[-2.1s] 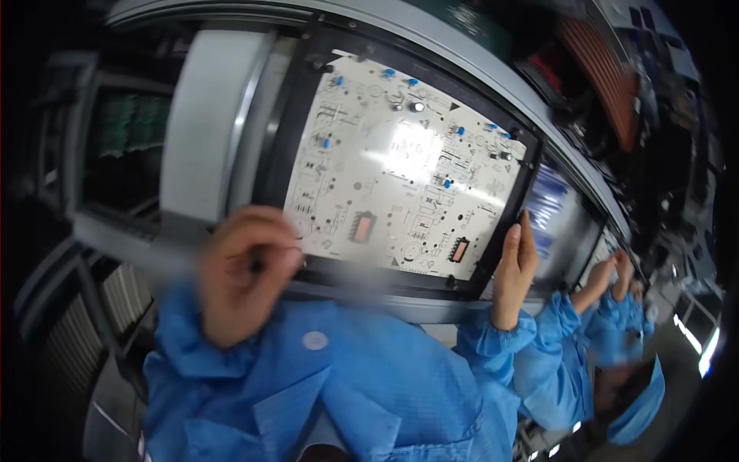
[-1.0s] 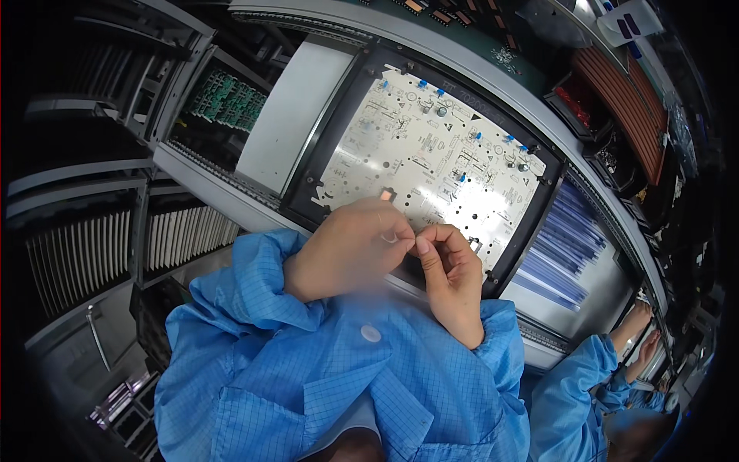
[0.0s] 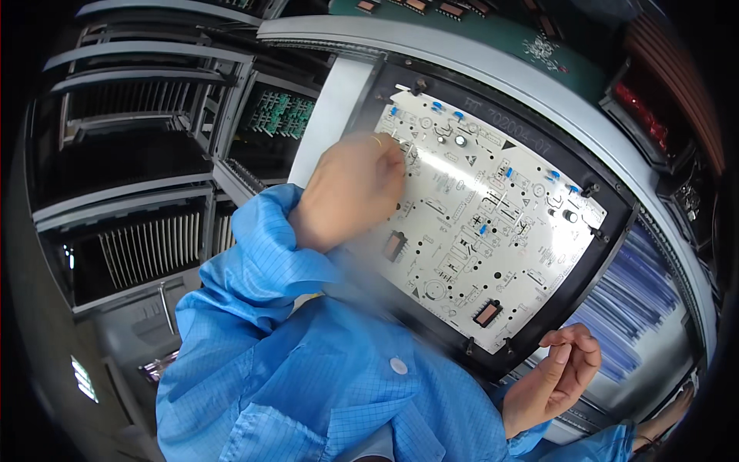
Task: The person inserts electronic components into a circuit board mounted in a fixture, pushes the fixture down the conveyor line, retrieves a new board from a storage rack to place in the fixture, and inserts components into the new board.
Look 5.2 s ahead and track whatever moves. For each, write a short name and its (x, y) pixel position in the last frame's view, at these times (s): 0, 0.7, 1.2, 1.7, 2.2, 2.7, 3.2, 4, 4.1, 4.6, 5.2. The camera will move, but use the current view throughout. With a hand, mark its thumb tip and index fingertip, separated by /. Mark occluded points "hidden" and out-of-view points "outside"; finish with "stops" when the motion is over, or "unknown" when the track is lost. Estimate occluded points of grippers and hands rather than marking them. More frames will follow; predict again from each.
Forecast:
left hand: (391, 170)/(391, 168) (391, 170)/(390, 169) (392, 169)/(392, 164) (390, 166)/(386, 166) (385, 168)/(380, 169) (374, 171)/(399, 161) (379, 177)/(395, 164) (379, 175)/(396, 166) (381, 176)/(399, 168) (377, 167)/(383, 156) (391, 165)/(382, 166)
right hand: (568, 347)/(580, 332) (560, 352)/(572, 336) (557, 348)/(568, 334) (554, 346)/(563, 334) (548, 346)/(561, 331) (544, 344)/(559, 330) (542, 341)/(555, 331) (538, 336)/(551, 325) (538, 335)/(550, 325) (558, 320)/(582, 292) (578, 352)/(593, 318)

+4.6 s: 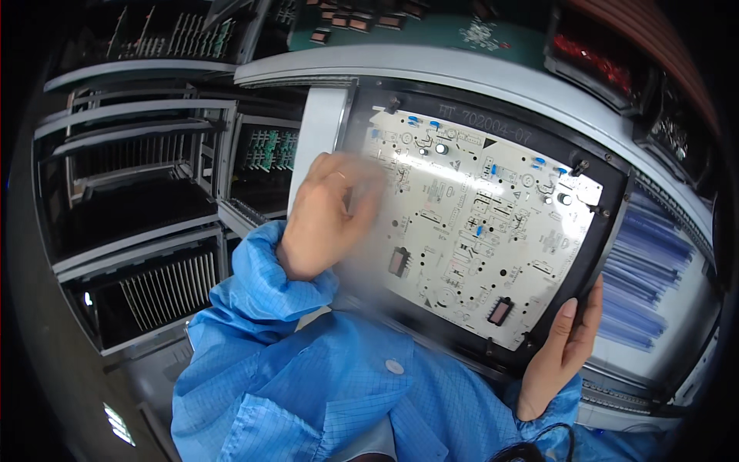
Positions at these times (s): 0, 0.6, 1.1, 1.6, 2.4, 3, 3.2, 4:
left hand: (372, 188)/(377, 177) (387, 184)/(378, 186) (380, 182)/(376, 183) (379, 183)/(377, 187) (376, 186)/(369, 184) (379, 187)/(378, 182) (377, 186)/(378, 179) (370, 198)/(383, 179)
right hand: (573, 307)/(594, 274) (598, 334)/(609, 298) (595, 348)/(605, 314) (596, 349)/(606, 314) (586, 358)/(604, 320) (581, 360)/(601, 322) (579, 360)/(600, 321) (574, 359)/(592, 323)

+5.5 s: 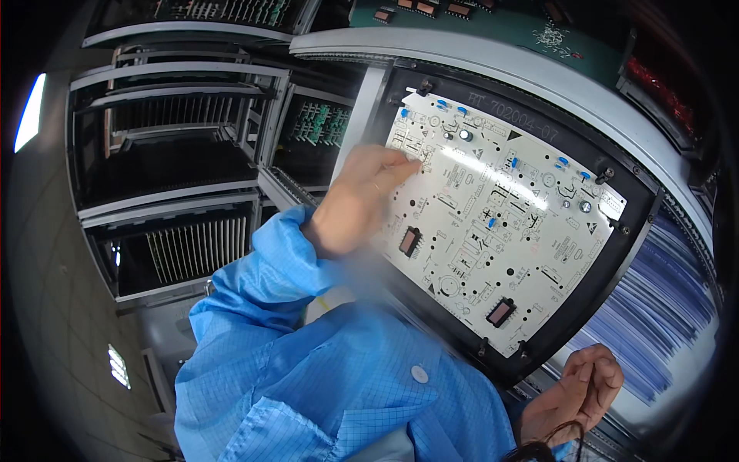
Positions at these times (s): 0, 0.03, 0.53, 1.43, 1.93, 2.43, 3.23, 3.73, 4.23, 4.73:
left hand: (372, 196)/(415, 167) (368, 195)/(414, 166) (394, 208)/(415, 173) (358, 196)/(390, 163) (650, 202)/(677, 190) unknown

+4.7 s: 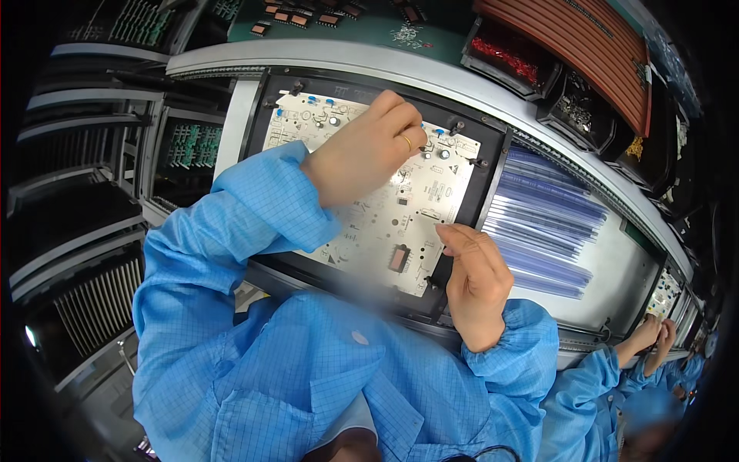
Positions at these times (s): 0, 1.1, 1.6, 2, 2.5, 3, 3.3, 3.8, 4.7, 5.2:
small black component: (439, 228) (468, 221) (456, 216) (436, 218) (521, 231) (499, 223) (485, 217) (472, 206) (487, 244) (506, 241)
small black component: (403, 201) (403, 201) (403, 201) (403, 201) (403, 201) (350, 183) (314, 172) (266, 162) hidden hidden
left hand: (412, 154)/(418, 143) (403, 164)/(415, 150) (396, 171)/(412, 156) (386, 158)/(421, 141) (395, 215)/(407, 200) (394, 212)/(403, 203) (304, 183)/(307, 167) (261, 173)/(260, 159) (310, 155)/(315, 140) (327, 139)/(333, 125)
right hand: (464, 250)/(446, 230) (490, 241)/(475, 221) (471, 245)/(466, 221) (451, 244)/(445, 221) (523, 238)/(525, 230) (504, 232)/(504, 218) (491, 222)/(490, 208) (483, 215)/(498, 186) (495, 257)/(495, 241) (504, 260)/(509, 248)

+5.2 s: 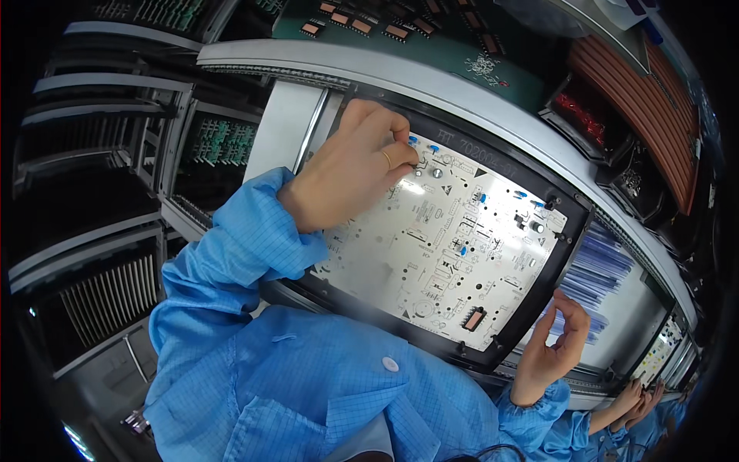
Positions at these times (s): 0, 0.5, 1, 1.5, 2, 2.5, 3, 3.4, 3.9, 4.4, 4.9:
small black component: (554, 295) (553, 305) (555, 304) (557, 312) (559, 313) (496, 279) (472, 227) (474, 227) (480, 228) stops
right hand: (549, 311)/(557, 302) (559, 318)/(570, 306) (559, 319)/(571, 307) (563, 325)/(573, 314) (563, 327)/(573, 316) (502, 291)/(502, 281) (479, 240)/(482, 223) (488, 240)/(495, 224) (495, 241)/(497, 234) stops

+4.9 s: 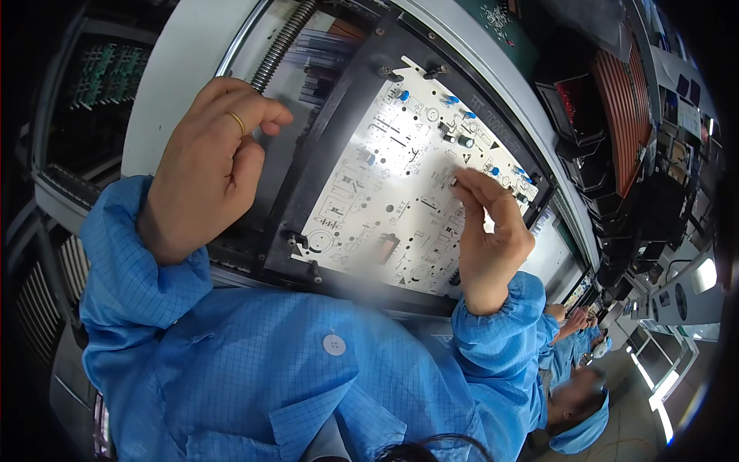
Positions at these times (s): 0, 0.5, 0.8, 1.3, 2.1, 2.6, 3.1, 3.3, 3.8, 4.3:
white circuit board in black fixture: (424, 191) (436, 194) (421, 181) (422, 175) stops
small red component: hidden hidden hidden hidden (465, 257) (464, 275) (465, 273) (468, 272) (457, 276) (486, 236)
left hand: (239, 138)/(278, 117) (303, 191)/(318, 126) (255, 165)/(266, 102) (179, 156)/(181, 108) (449, 238)/(468, 251) (464, 282)/(462, 288) (459, 283)/(456, 285) (462, 281)/(457, 283) (457, 288)/(452, 286) (435, 269)/(453, 267)
right hand: (469, 195)/(471, 183) (583, 139)/(582, 116) (579, 117)/(572, 106) (585, 122)/(583, 109) (470, 271)/(480, 264) (472, 279)/(488, 261) (473, 271)/(481, 252) (470, 273)/(468, 266) (460, 280)/(460, 277) (490, 238)/(496, 238)

